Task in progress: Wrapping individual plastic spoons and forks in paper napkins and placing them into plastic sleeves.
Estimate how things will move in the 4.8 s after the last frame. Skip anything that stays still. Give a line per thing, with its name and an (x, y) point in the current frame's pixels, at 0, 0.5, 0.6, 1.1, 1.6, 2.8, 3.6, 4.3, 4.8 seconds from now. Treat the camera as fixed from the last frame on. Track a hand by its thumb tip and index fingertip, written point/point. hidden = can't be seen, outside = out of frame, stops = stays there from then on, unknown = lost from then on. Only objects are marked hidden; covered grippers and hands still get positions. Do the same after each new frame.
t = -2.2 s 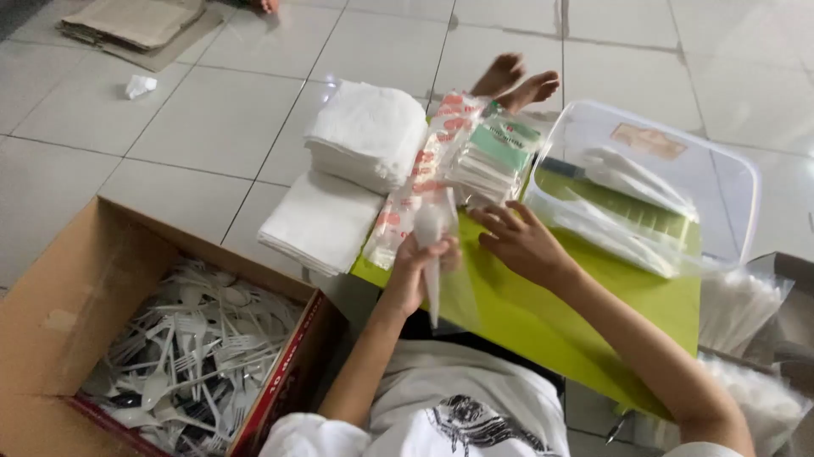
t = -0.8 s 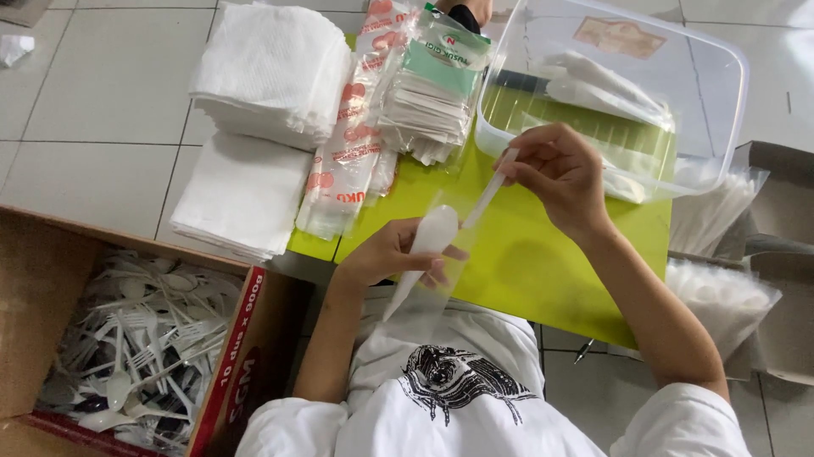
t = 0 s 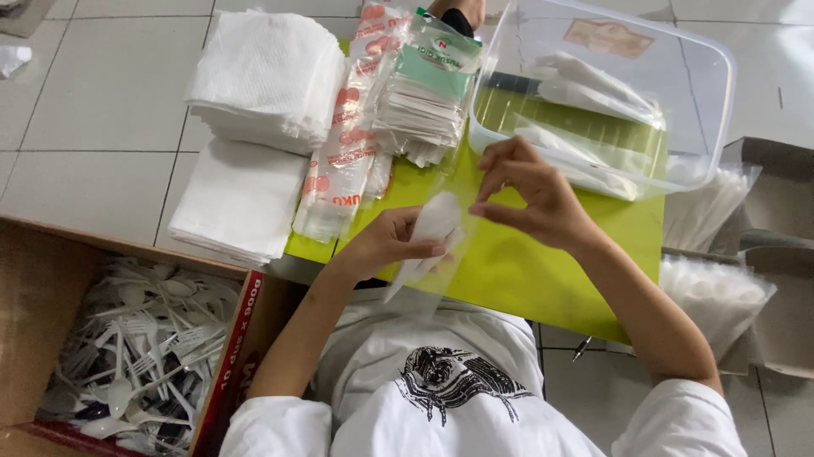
clear sleeve with napkin-wrapped cutlery: (426, 248) (415, 181) (419, 182) (433, 236) (464, 249) (452, 256) (455, 261) stops
clear sleeve with napkin-wrapped cutlery: hidden hidden hidden hidden (572, 75) (569, 87) (552, 108) (650, 29) (396, 195)
paper-wrapped toothpick: (458, 232) (442, 215) (443, 218) (467, 252) (480, 269) (474, 276) hidden hidden hidden
left hand: (439, 254)/(446, 230) (427, 207)/(420, 176) (428, 212)/(422, 178) (393, 165)/(403, 146) (437, 179)/(433, 175) (428, 181)/(424, 157) (423, 186)/(423, 160) (426, 183)/(421, 165) (381, 201)/(359, 164)
right hand: (472, 213)/(475, 199) (470, 235)/(466, 179) (462, 230)/(458, 200) (543, 156)/(536, 125) (572, 112)/(578, 68) (570, 125)/(566, 95) (555, 133)/(557, 102) (625, 36)/outside (418, 193)/(410, 157)

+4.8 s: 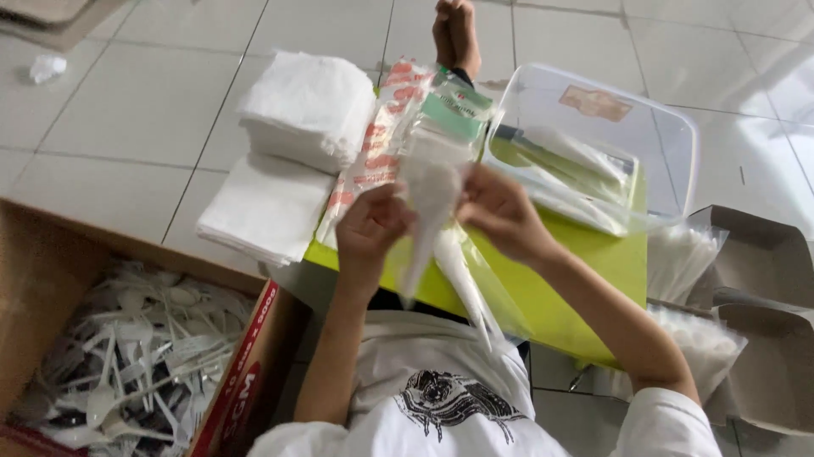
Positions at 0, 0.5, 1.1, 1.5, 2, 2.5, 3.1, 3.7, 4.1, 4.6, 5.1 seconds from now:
clear sleeve with napkin-wrapped cutlery: (429, 216) (393, 244) (412, 228) (417, 232) (427, 235) (443, 233) (446, 205) (449, 200) (477, 175) (509, 218) (479, 234)
paper-wrapped toothpick: hidden hidden hidden hidden (482, 139) (460, 158) (451, 166) hidden hidden hidden hidden
left hand: (414, 221)/(396, 187) (396, 221)/(394, 212) (387, 206)/(402, 190) (400, 216)/(406, 213) (409, 220)/(414, 208) (423, 231)/(426, 223) (440, 204)/(433, 187) (438, 205)/(429, 179) (448, 184)/(452, 153) (481, 172)/(489, 178) (484, 275)/(482, 263)
right hand: (452, 214)/(445, 183) (439, 184)/(433, 180) (440, 178)/(440, 189) (434, 183)/(442, 186) (493, 137)/(498, 103) (491, 134)/(497, 123) (466, 145)/(470, 136) (468, 176)/(461, 160) (462, 211)/(484, 129) (491, 250)/(515, 182) (498, 256)/(470, 203)

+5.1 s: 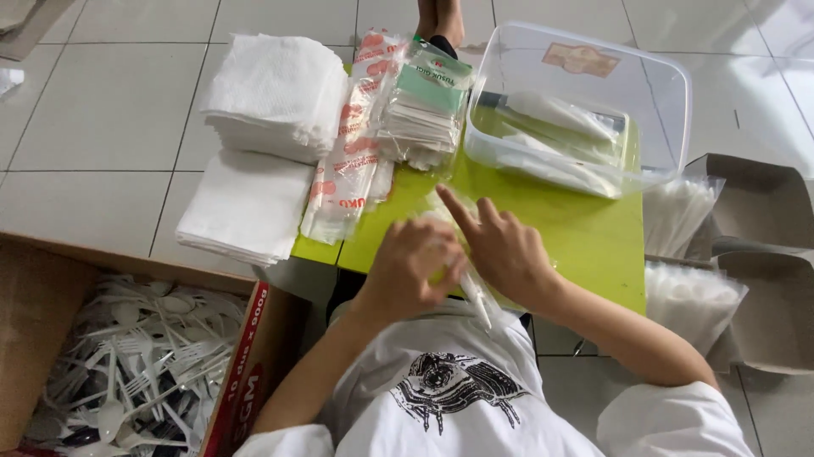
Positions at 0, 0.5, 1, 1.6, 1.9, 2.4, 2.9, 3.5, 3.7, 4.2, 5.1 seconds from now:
clear sleeve with napkin-wrapped cutlery: (473, 289) (434, 249) (461, 265) stops
clear sleeve with napkin-wrapped cutlery: (455, 218) (467, 229) (492, 245) stops
clear sleeve with napkin-wrapped cutlery: (563, 118) (563, 118) (553, 120) (564, 84) (552, 66) (347, 156) (338, 178) (350, 176) (349, 178) (310, 160) (413, 181)
paper-wrapped toothpick: hidden hidden hidden hidden hidden hidden hidden hidden hidden (385, 140) (439, 123)
left hand: (464, 261)/(461, 249) (476, 275)/(468, 261) (512, 223)/(507, 206) (504, 138)/(522, 121) (508, 137)/(466, 51) (335, 149)/(334, 138) (340, 158)/(339, 148) (350, 158)/(345, 145) (351, 160)/(341, 139) (316, 147)/(287, 107) (418, 213)/(398, 137)
right hand: (479, 237)/(442, 188) (467, 242)/(453, 191) (539, 120)/(532, 76) (564, 88)/(559, 78) (533, 71)/(550, 64) (408, 162)/(417, 149) (400, 172)/(395, 170) (399, 163)/(399, 173) (395, 167)/(396, 175) (403, 141)/(404, 126) (468, 108)/(475, 96)

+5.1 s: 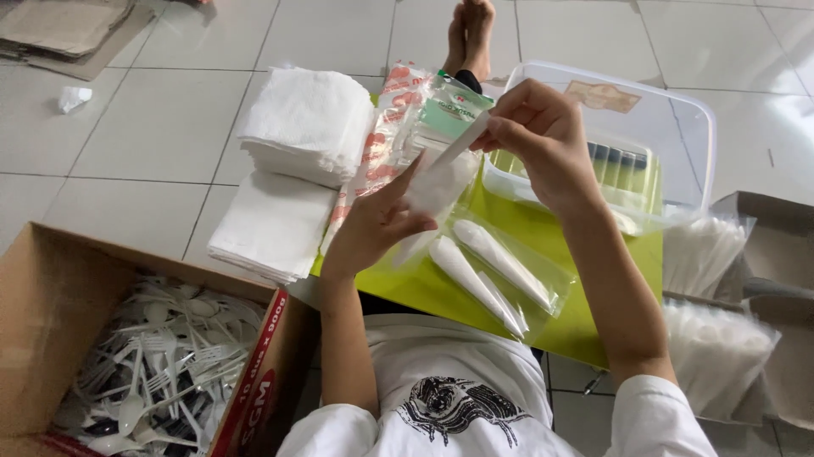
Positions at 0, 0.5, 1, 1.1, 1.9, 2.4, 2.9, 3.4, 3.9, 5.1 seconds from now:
clear sleeve with napkin-wrapped cutlery: (432, 197) (432, 205) (427, 163) (436, 173) (535, 231) (534, 239) stops
clear sleeve with napkin-wrapped cutlery: (574, 190) (574, 190) (574, 190) (574, 190) (574, 190) (574, 190) (559, 181) (540, 94) (422, 164) (366, 188)
paper-wrapped toothpick: (460, 143) (444, 166) hidden hidden hidden (520, 245) stops
left hand: (436, 228)/(422, 155) (438, 214)/(426, 162) (431, 194)/(418, 178) (440, 194)/(421, 168) (481, 204)/(488, 172) (483, 172)/(491, 152) (505, 168)/(509, 153) (519, 169)/(488, 106) (418, 170)/(405, 141) (350, 165)/(353, 155)
right hand: (489, 131)/(496, 120) (451, 155)/(445, 144) (455, 216)/(454, 168) (469, 218)/(465, 186) (551, 253)/(544, 228) (580, 174)/(581, 145) (541, 186)/(533, 163) (521, 125)/(551, 74) (401, 170)/(422, 119) (403, 172)/(403, 183)

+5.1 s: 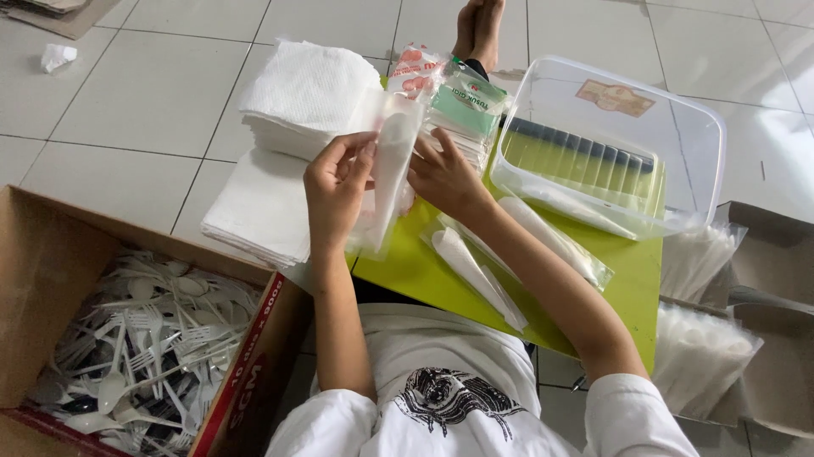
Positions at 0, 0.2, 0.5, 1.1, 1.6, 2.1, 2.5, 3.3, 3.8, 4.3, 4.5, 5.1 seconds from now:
clear sleeve with napkin-wrapped cutlery: (392, 171) (393, 169) (394, 179) (391, 183) (401, 169) (436, 172) (448, 181) (493, 175) (542, 222) (546, 239) (558, 235) (558, 235)
paper-wrapped toothpick: hidden hidden hidden hidden (505, 89) (500, 106) (458, 145) hidden hidden hidden hidden hidden
left hand: (371, 146)/(374, 136) (373, 146)/(373, 132) (379, 150)/(379, 135) (382, 155)/(378, 143) (381, 159)/(383, 140) (422, 170)/(424, 151) (442, 176)/(440, 154) (489, 221)/(461, 161) (509, 209)/(489, 163) (492, 220)/(492, 181) (537, 175)/(538, 146) (557, 181)/(550, 150)
right hand: (417, 158)/(416, 170) (416, 154)/(415, 166) (419, 164)/(418, 175) (409, 184)/(399, 184) (499, 97)/(524, 68) (548, 93)/(563, 73) (473, 135)/(483, 124) (500, 211)/(511, 114) (550, 233)/(531, 181) (560, 232)/(559, 205) (604, 143)/(600, 128) (561, 186)/(555, 168)

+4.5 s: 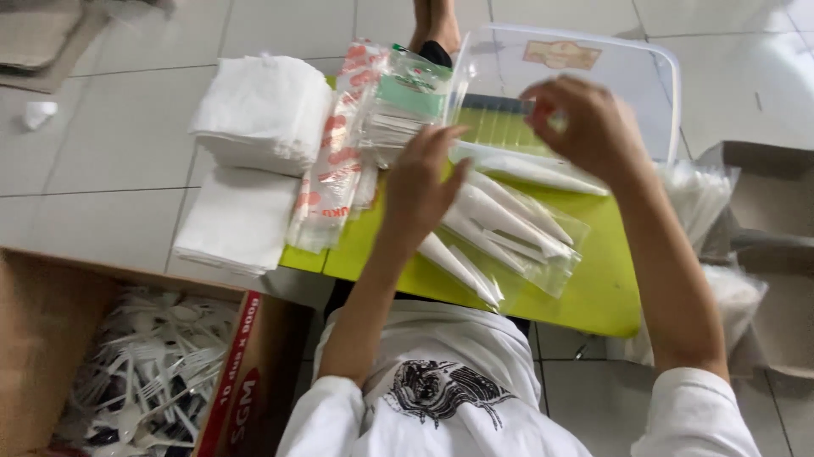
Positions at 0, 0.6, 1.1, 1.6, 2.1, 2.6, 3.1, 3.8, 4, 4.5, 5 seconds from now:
clear sleeve with napkin-wrapped cutlery: (534, 171) (531, 166) (378, 106) (243, 164) (260, 171) (286, 176) (287, 177) (280, 172) (276, 171) (279, 165) (344, 192)
paper-wrapped toothpick: hidden hidden hidden hidden hidden hidden hidden hidden hidden (393, 63) (396, 108)
left hand: (465, 157)/(460, 128) (496, 158)/(486, 128) (434, 142)/(403, 90) (281, 157)/(271, 148) (296, 162)/(290, 148) (318, 167)/(312, 156) (316, 169)/(313, 159) (311, 165)/(309, 156) (308, 164)/(305, 152) (322, 179)/(316, 148) (365, 216)/(368, 196)
right hand: (533, 113)/(525, 98) (518, 160)/(512, 142) (390, 146)/(402, 85) (361, 183)/(356, 176) (357, 175)/(344, 176) (360, 159)/(352, 168) (364, 165)/(356, 167) (357, 166)/(356, 170) (354, 175)/(348, 180) (419, 59)/(431, 46) (425, 73)/(433, 54)

